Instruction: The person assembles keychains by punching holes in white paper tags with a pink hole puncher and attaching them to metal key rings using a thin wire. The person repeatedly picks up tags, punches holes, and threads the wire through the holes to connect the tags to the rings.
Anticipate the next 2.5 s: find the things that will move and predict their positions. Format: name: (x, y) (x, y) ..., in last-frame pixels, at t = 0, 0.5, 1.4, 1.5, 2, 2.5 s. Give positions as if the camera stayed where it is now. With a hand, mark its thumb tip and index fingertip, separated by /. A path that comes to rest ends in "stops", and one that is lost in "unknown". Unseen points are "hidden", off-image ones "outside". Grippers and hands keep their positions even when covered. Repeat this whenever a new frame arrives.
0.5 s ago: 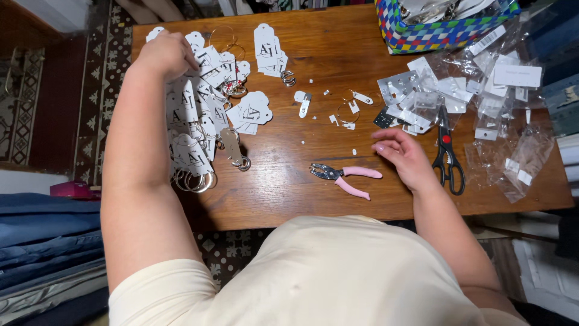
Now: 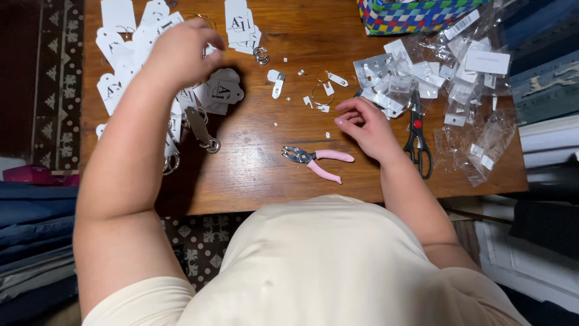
small white tab with metal clip: (278, 86) (282, 82) (308, 102) stops
thin gold wire hoop with white tab: (323, 93) (325, 91) (329, 105) stops
left hand: (216, 54)/(218, 49) (279, 96)/(271, 85) (237, 88)/(238, 89) (238, 79)/(241, 72) (222, 95)/(214, 76) (221, 89)/(216, 83)
right hand: (338, 122)/(337, 112) (328, 113)/(324, 101) (319, 174)/(316, 151) stops

